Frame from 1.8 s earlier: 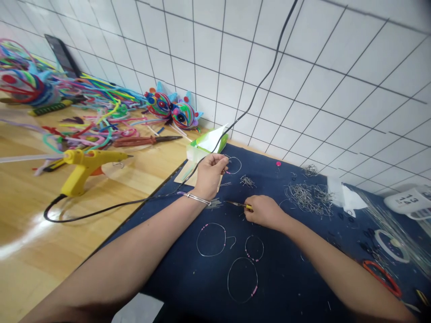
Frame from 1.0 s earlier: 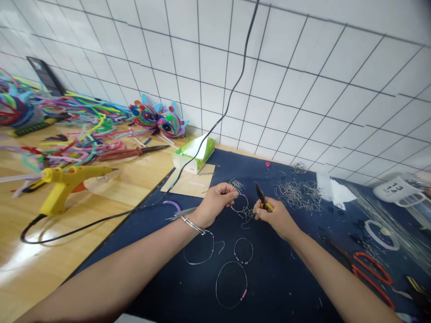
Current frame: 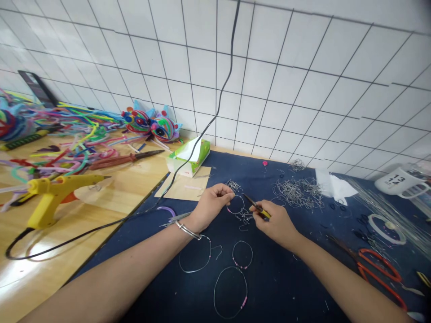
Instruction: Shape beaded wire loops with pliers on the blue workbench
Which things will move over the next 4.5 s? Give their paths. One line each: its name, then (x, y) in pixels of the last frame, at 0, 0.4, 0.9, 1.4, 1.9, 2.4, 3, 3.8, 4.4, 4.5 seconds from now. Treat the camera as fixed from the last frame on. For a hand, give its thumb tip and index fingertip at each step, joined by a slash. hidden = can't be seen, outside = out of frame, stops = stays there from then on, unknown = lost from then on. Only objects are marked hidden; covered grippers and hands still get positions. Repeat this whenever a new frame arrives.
yellow-handled pliers: (257, 207) (250, 210) (257, 204) (259, 206) (257, 209) (255, 208) (256, 208) (258, 205) (263, 199) (262, 200)
small wire loop with pink beads: (236, 204) (236, 206) (234, 200) (236, 203) (235, 200) (241, 216) (245, 220) (246, 230) stops
left hand: (234, 194)/(233, 195) (236, 196)/(234, 197) (232, 191)/(231, 192) (234, 193)/(233, 194) (232, 191)/(231, 192) (242, 206)/(243, 207) (245, 214)/(249, 212) (246, 218)/(250, 220) stops

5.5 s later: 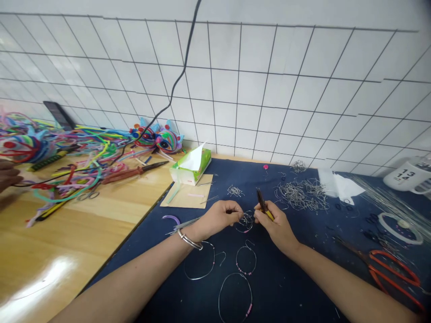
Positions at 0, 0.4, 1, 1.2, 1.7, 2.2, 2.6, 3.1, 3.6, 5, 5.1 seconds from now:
yellow-handled pliers: (264, 206) (254, 212) (261, 208) stops
small wire loop with pink beads: (244, 223) (237, 208) (240, 215) (242, 217) (243, 217) (242, 217) (242, 217) (243, 217) (243, 216) (246, 221) (246, 221)
left hand: (241, 215)/(243, 219) (235, 200)/(235, 204) (237, 206)/(238, 210) (238, 208)/(239, 213) (239, 210)/(241, 213) (239, 211)/(240, 214) (240, 211)/(240, 215) (240, 211)/(240, 214) (240, 210)/(239, 214) (242, 212)/(243, 217) (242, 212)/(243, 218)

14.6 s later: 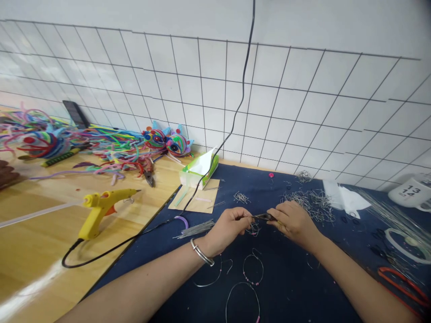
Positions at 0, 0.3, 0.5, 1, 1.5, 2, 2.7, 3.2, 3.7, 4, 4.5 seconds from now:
yellow-handled pliers: (267, 216) (267, 216) (268, 216) (268, 217) (267, 217) (267, 217) (273, 211) (274, 211) (268, 217) (272, 212) (271, 217)
right hand: (272, 221)/(269, 213) (273, 221)/(270, 211) (274, 220)/(271, 210) (277, 220)/(271, 211) (277, 218)/(270, 210) (276, 218)/(270, 211) (276, 215)/(274, 206) (276, 215)/(275, 207) (275, 219)/(271, 211) (278, 215)/(275, 208) (280, 217)/(274, 209)

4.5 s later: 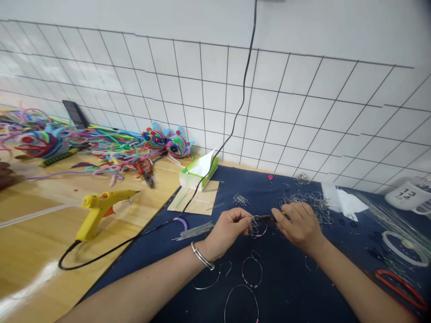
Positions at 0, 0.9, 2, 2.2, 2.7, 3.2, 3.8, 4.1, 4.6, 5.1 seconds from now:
right hand: (279, 219)/(273, 211) (274, 221)/(271, 215) (271, 223)/(270, 215) (271, 223)/(270, 214) (272, 223)/(270, 213) (273, 222)/(270, 214) (272, 223)/(271, 215) (272, 222)/(271, 215) (276, 221)/(271, 213) (279, 220)/(272, 214)

